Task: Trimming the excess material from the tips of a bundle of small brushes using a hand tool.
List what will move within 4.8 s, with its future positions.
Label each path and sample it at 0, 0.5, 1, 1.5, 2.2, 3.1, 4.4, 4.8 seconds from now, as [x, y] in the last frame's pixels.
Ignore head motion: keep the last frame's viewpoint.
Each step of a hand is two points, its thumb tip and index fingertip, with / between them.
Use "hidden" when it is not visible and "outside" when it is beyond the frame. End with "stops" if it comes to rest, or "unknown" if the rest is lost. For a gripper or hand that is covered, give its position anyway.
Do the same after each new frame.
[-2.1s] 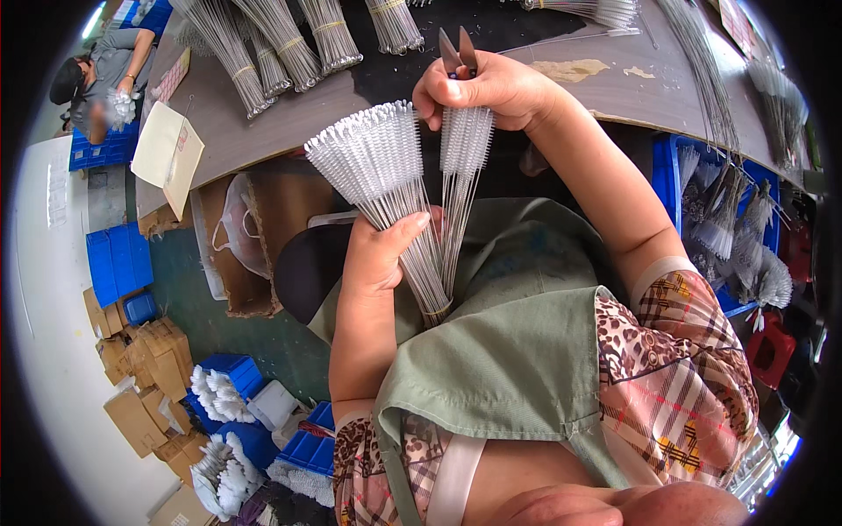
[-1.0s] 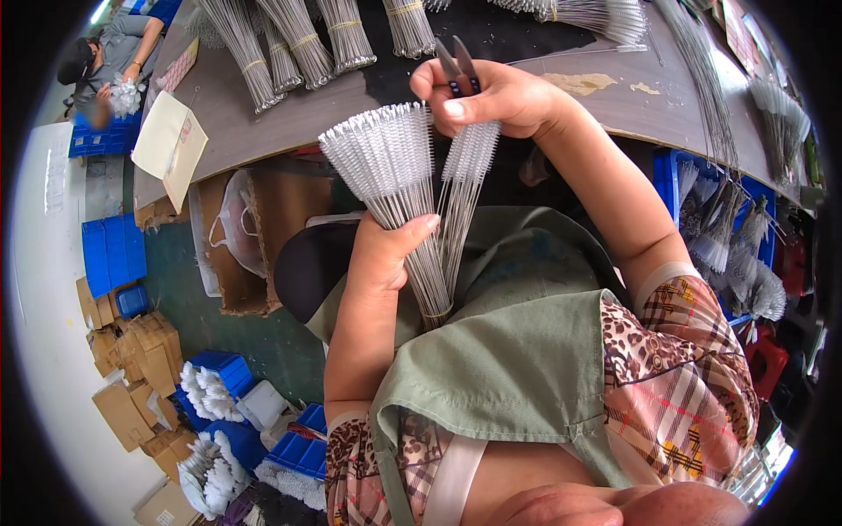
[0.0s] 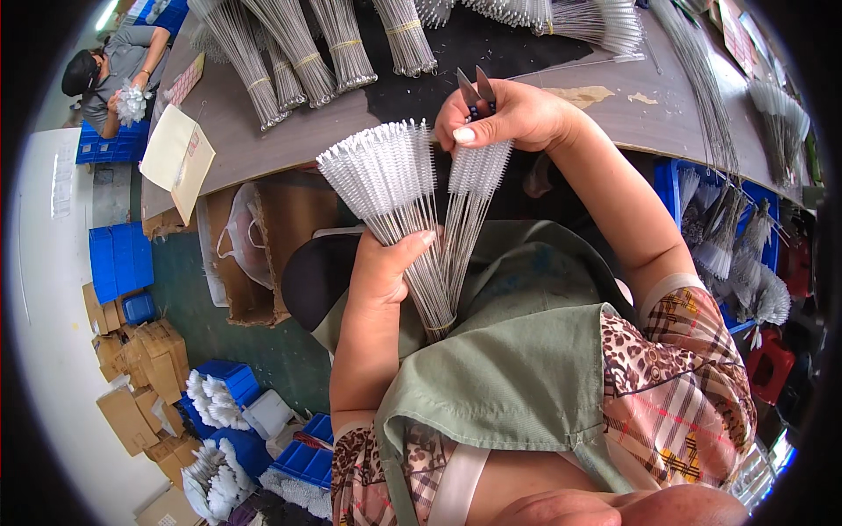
bundle of white-bristled wire brushes: [420, 218] [419, 219] [427, 217] [419, 219] [412, 222] [416, 208] [400, 221] [400, 218]
blue-handled thread snips: [480, 104] [471, 101] [471, 61] [391, 81] [392, 97] [403, 93] stops
left hand: [425, 235]/[425, 211] [429, 237]/[427, 208] [433, 234]/[429, 207] [429, 234]/[426, 204] [407, 238]/[411, 209] [410, 235]/[406, 205] [407, 234]/[405, 215] [406, 232]/[408, 214]
right hand: [457, 145]/[449, 139] [457, 144]/[449, 135] [454, 67]/[437, 90] [374, 108]/[396, 104] [400, 155]/[385, 127] [402, 149]/[403, 136] [394, 148]/[390, 138] [398, 145]/[404, 135]

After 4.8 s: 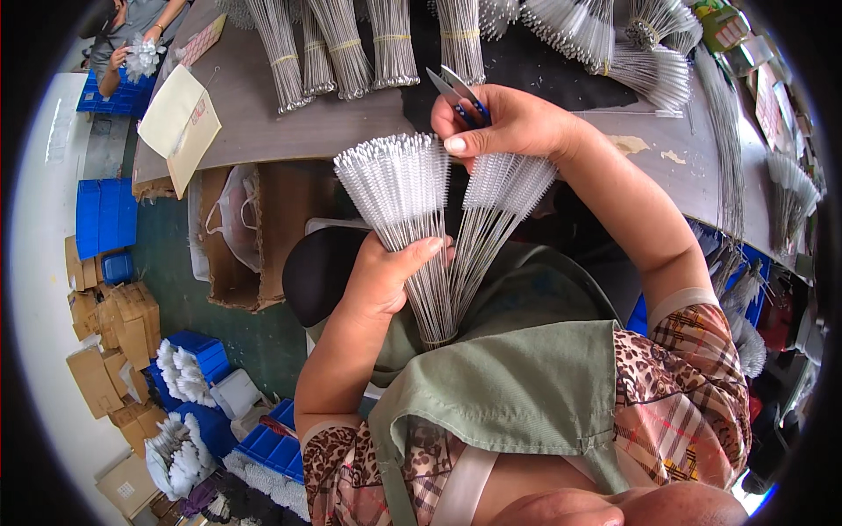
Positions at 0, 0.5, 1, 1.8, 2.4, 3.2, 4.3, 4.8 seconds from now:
blue-handled thread snips: [462, 101] [470, 108] [458, 102] [454, 106] [463, 101] [471, 110] [507, 193] [484, 230]
right hand: [447, 156]/[451, 144] [458, 161]/[464, 150] [444, 159]/[427, 133] [440, 167]/[444, 144] [446, 162]/[436, 147] [446, 137]/[465, 148] [479, 206]/[481, 197] [488, 245]/[495, 247]

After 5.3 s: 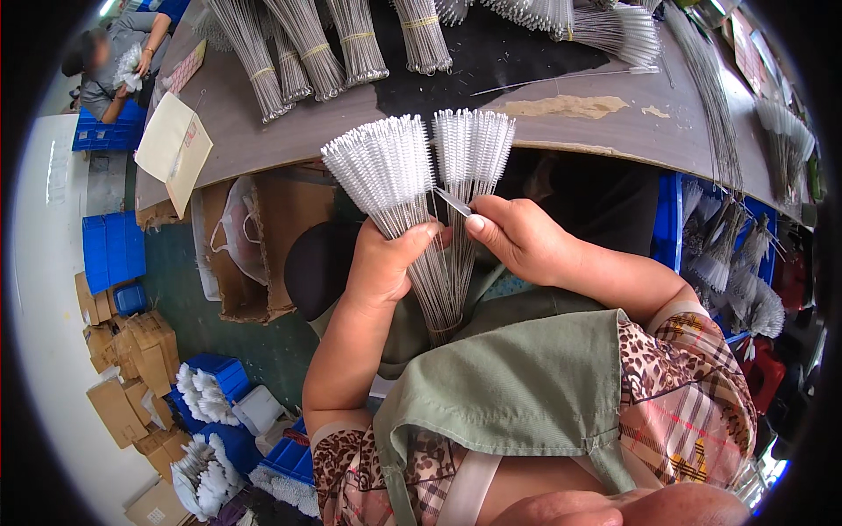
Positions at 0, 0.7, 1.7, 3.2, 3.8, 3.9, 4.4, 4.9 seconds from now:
blue-handled thread snips: [462, 208] [469, 204] [411, 87] [423, 80] [436, 94] [419, 78] [433, 77] [424, 78]
left hand: [427, 227]/[432, 207] [429, 228]/[430, 212] [420, 230]/[419, 209] [412, 230]/[411, 211] [419, 225]/[424, 213] stops
right hand: [467, 223]/[486, 231] [474, 211]/[483, 228] [421, 144]/[416, 125] [423, 135]/[401, 123] [431, 139]/[423, 128] [423, 140]/[425, 126] [425, 135]/[428, 125] [421, 133]/[432, 123]

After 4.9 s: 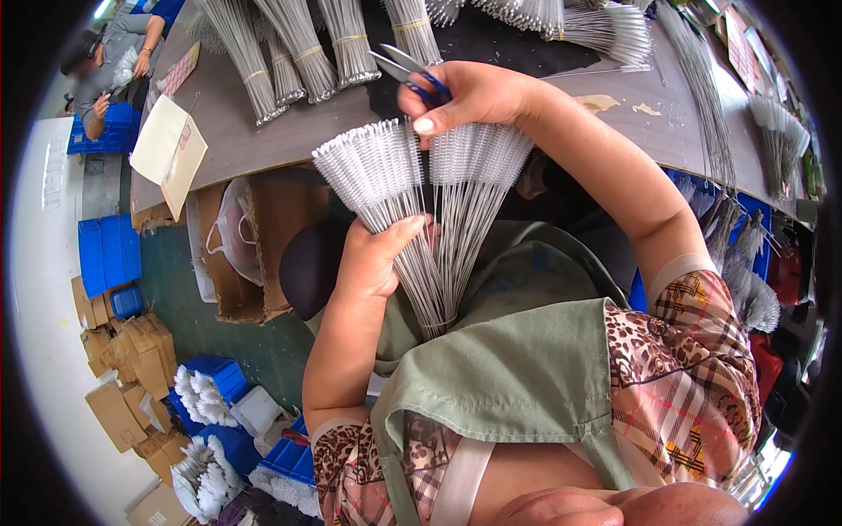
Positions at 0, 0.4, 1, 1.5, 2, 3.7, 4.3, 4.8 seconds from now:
bundle of white-bristled wire brushes: [421, 210] [421, 210] [427, 220] [436, 198] [428, 192] [440, 195] [441, 199] [446, 199]
blue-handled thread snips: [416, 78] [414, 81] [401, 99] [454, 79] [451, 79] [463, 80] [463, 79] [473, 81]
left hand: [414, 219]/[418, 207] [417, 219]/[422, 207] [409, 233]/[401, 191] [435, 208]/[431, 189] [440, 201]/[436, 183] [431, 203]/[428, 188] [434, 210]/[426, 192] [439, 206]/[433, 195]
right hand: [413, 132]/[424, 121] [420, 134]/[423, 129] [401, 152]/[396, 136] [448, 122]/[442, 116] [452, 119]/[442, 110] [447, 127]/[448, 114] [447, 119]/[441, 114] [467, 126]/[457, 121]

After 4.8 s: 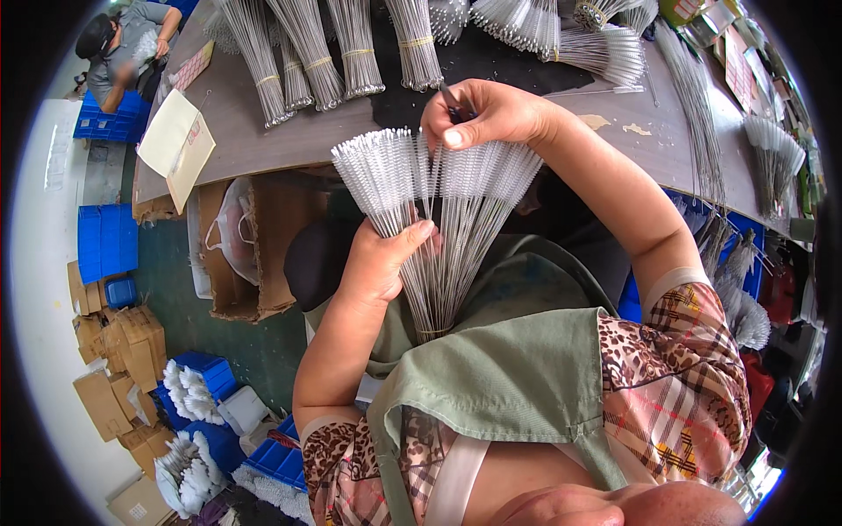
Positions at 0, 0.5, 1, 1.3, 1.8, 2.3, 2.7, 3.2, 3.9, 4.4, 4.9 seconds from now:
bundle of white-bristled wire brushes: [430, 217] [436, 224] [420, 231] [429, 226] [414, 230] [408, 222] [411, 219] [414, 219] stops
blue-handled thread snips: [457, 108] [454, 112] [455, 118] [388, 68] [397, 100] [412, 95] [414, 107] stops
left hand: [424, 223]/[420, 213] [432, 233]/[424, 221] [413, 237]/[406, 227] [435, 235]/[432, 223] [421, 237]/[414, 219] [410, 226]/[413, 210] [409, 222]/[408, 208] [417, 223]/[411, 214] [413, 222]/[407, 210] [419, 222]/[412, 209] [406, 225]/[401, 212]
right hand: [449, 151]/[442, 145] [441, 161]/[424, 141] [431, 152]/[430, 150] [372, 74]/[388, 96] [397, 161]/[402, 139] [412, 149]/[421, 137] [417, 157]/[426, 139] [412, 152]/[405, 136] [417, 157]/[410, 141] [411, 156]/[414, 142] [416, 154]/[400, 140]

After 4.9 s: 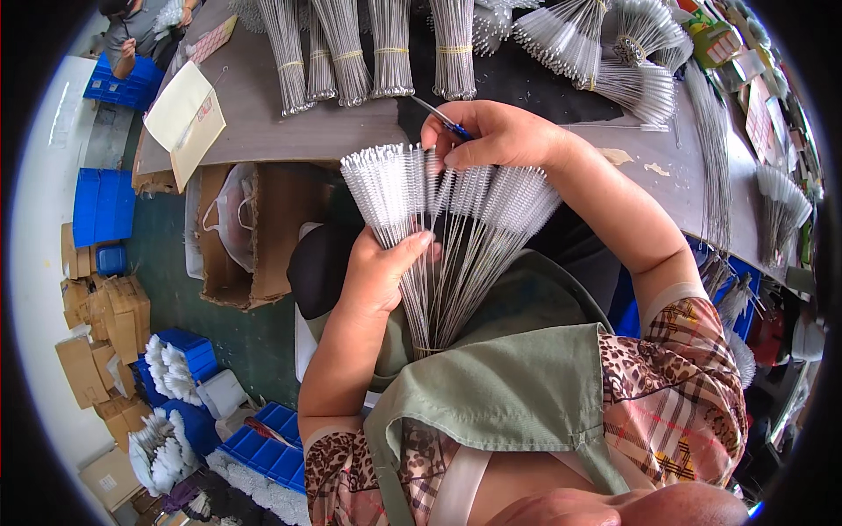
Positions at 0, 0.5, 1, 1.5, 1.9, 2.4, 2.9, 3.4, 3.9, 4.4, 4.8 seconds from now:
blue-handled thread snips: [447, 122] [447, 92] [448, 113] [448, 113] [450, 113] [457, 120] [459, 112] [458, 125] [447, 119] [463, 127] [465, 129]
left hand: [422, 235]/[416, 221] [440, 237]/[434, 219] [434, 241]/[430, 222] [430, 238]/[427, 222] [432, 238]/[430, 226] [432, 239]/[426, 212] [429, 236]/[425, 218] [431, 240]/[426, 218] [425, 239]/[422, 214] stops
right hand: [444, 166]/[428, 148] [436, 104]/[429, 131] [438, 171]/[442, 153] [448, 164]/[449, 150] [449, 169]/[444, 152] [449, 174]/[441, 149] [453, 171]/[443, 146] [454, 174]/[459, 158] [439, 175]/[442, 158] [451, 176]/[452, 163] [454, 181]/[443, 169]

